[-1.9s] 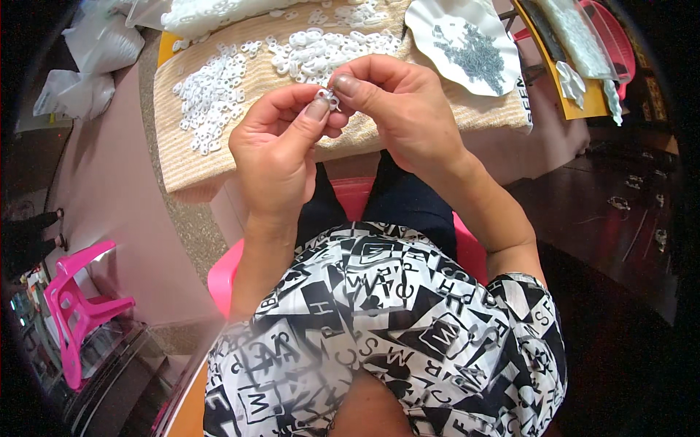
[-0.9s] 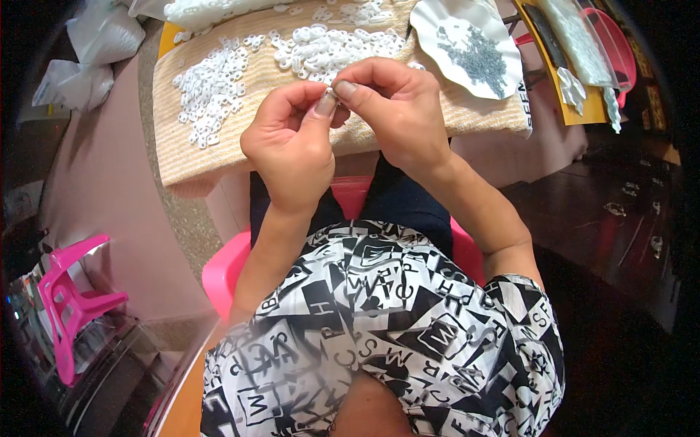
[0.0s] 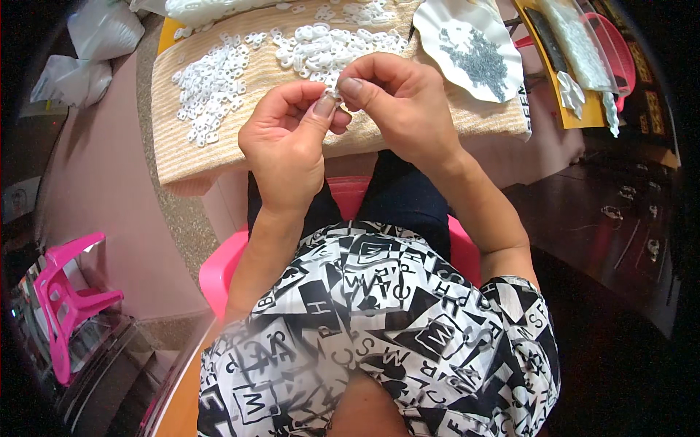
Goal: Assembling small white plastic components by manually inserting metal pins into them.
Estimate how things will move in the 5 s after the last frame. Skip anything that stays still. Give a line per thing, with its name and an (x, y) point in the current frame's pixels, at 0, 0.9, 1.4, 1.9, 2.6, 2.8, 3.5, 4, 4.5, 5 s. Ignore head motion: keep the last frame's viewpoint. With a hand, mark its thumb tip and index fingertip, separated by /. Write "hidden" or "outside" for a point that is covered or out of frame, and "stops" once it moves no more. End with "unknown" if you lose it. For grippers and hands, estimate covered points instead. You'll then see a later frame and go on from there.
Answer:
small white plastic insert: (332, 94) (328, 85) (325, 90) (268, 99) (286, 103) (292, 102) (294, 103) (274, 98) (251, 98) (318, 115)
left hand: (329, 96)/(326, 89) (321, 90)/(317, 80) (320, 95)/(316, 85) (263, 104)/(261, 94) (283, 109)/(283, 96) (290, 108)/(288, 95) (293, 104)/(290, 95) (270, 103)/(266, 92) (244, 103)/(240, 92) (308, 116)/(310, 107)
right hand: (345, 85)/(342, 84) (354, 72)/(344, 71) (345, 80)/(340, 75) (356, 67)/(353, 61) (302, 96)/(298, 92) (306, 97)/(301, 93) (306, 90)/(308, 95) (329, 53)/(327, 65) (346, 52)/(337, 45) (360, 57)/(347, 66)

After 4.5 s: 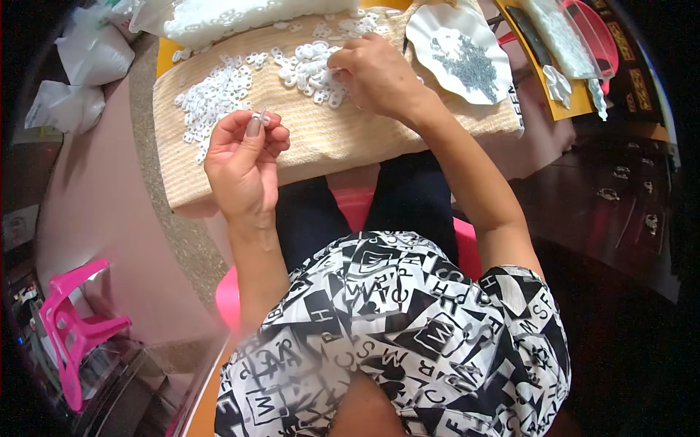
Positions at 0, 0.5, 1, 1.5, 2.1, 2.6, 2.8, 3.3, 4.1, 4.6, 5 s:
small white plastic insert: (260, 118) (330, 132) (350, 144) (358, 141) (360, 144) (363, 154) (367, 166) (372, 178) (385, 118) hidden hidden
white oval plastic shell: hidden (357, 84) (381, 125) (384, 131) (373, 138) (372, 146) (377, 156) (377, 173) (388, 113) hidden hidden
left hand: (254, 123)/(249, 112) (320, 134)/(321, 124) (341, 144)/(343, 133) (352, 146)/(350, 132) (358, 148)/(355, 134) (363, 162)/(356, 128) (374, 177)/(371, 138) (379, 192)/(375, 154) (341, 146)/(340, 119) (326, 134)/(323, 119) (324, 108)/(324, 97)
right hand: (346, 68)/(336, 61) (365, 74)/(352, 83) (389, 127)/(376, 109) (390, 140)/(376, 116) (378, 149)/(369, 125) (382, 147)/(378, 143) (386, 159)/(391, 153) (384, 174)/(394, 169) (398, 112)/(394, 107) outside (468, 66)/(463, 51)

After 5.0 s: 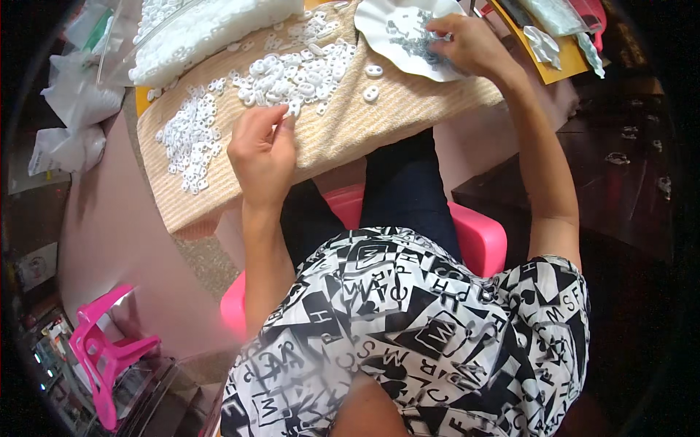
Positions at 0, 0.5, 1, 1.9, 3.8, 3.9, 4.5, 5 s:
small white plastic insert: (293, 108) hidden hidden (292, 96) (291, 142) (291, 142) (293, 143) (288, 129)
left hand: (287, 118)/(284, 108) (311, 101)/(310, 94) (297, 97)/(300, 94) (289, 105)/(288, 91) (287, 148)/(288, 134) (288, 147)/(287, 134) (295, 145)/(295, 137) (287, 133)/(286, 123)
right hand: (436, 42)/(429, 27) (428, 41)/(424, 39) (429, 26)/(428, 24) (406, 49)/(398, 47) (299, 130)/(301, 135) (300, 131)/(302, 134) (300, 136)/(303, 134) (313, 101)/(302, 100)

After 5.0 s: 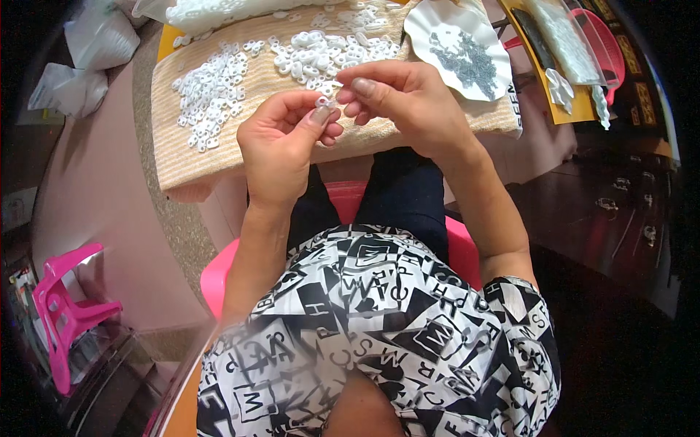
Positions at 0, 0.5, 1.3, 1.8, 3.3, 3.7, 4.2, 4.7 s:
small white plastic insert: (325, 104) (262, 93) (300, 102) (313, 109) (322, 116) (324, 132) (333, 155) (340, 157)
white oval plastic shell: hidden hidden (351, 81) (348, 91) (329, 107) (333, 123) (337, 148) (344, 153)
left hand: (323, 107)/(324, 98) (258, 101)/(259, 88) (295, 109)/(298, 96) (307, 117)/(308, 101) (324, 125)/(321, 110) (329, 145)/(328, 104) (340, 167)/(345, 130) (350, 164)/(346, 137)
right hand: (359, 82)/(345, 79) (347, 88)/(342, 83) (357, 86)/(346, 77) (354, 93)/(337, 86) (341, 112)/(333, 101) (340, 125)/(341, 110) (349, 155)/(336, 114) (352, 157)/(345, 126)

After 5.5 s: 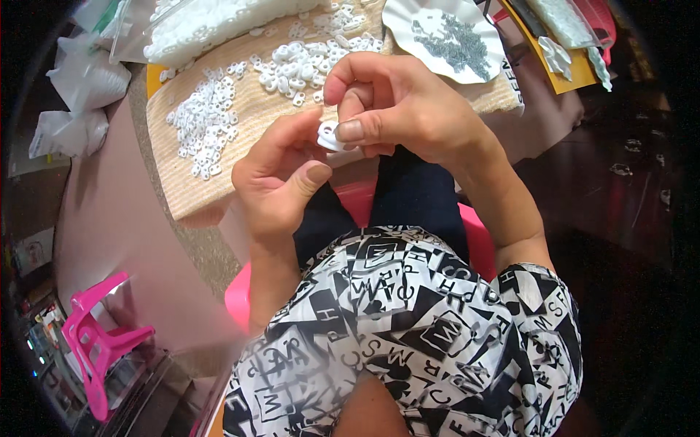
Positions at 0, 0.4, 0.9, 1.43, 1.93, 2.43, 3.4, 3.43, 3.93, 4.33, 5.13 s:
small white plastic insert: (327, 141) (360, 69) hidden hidden hidden hidden hidden hidden hidden hidden hidden
white oval plastic shell: (330, 133) (362, 66) hidden hidden hidden hidden hidden hidden hidden hidden hidden
small white plastic insert: hidden hidden hidden hidden hidden hidden (289, 135) (293, 136) (291, 116) (305, 125) (308, 131)
left hand: (333, 168)/(314, 115) (324, 157)/(312, 119) (292, 135)/(291, 118) (311, 151)/(316, 141) (301, 143)/(303, 140) (301, 144)/(298, 141) (286, 140)/(284, 131) (286, 143)/(284, 133) (296, 126)/(276, 99) (298, 133)/(290, 105) (305, 134)/(292, 118)
right hand: (341, 138)/(335, 114) (367, 67)/(360, 66) outside (467, 44)/(464, 34) (437, 39)/(432, 38) (450, 37)/(447, 34) (399, 44)/(392, 34) (385, 58)/(379, 46) (325, 89)/(318, 86) (321, 100)/(316, 109) (318, 117)/(318, 121)

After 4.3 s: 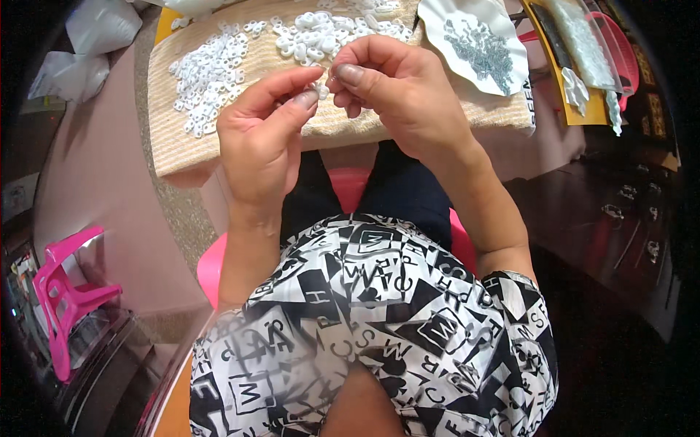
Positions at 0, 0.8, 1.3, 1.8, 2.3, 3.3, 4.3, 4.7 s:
small white plastic insert: (319, 90) (321, 96) (321, 87) (311, 86) (310, 88) (302, 83) (344, 105) (344, 104)
white oval plastic shell: hidden hidden hidden hidden hidden (356, 50) (360, 108) (362, 117)
left hand: (310, 97)/(308, 66) (317, 99)/(307, 80) (315, 91)/(312, 81) (305, 89)/(300, 78) (304, 89)/(300, 78) (293, 86)/(296, 72) (336, 113)/(341, 93) (336, 111)/(341, 91)
right hand: (343, 67)/(335, 76) (336, 84)/(333, 89) (331, 86)/(327, 92) (327, 81)/(323, 81) (331, 80)/(323, 84) (361, 47)/(358, 47) (369, 109)/(363, 105) (371, 120)/(365, 118)

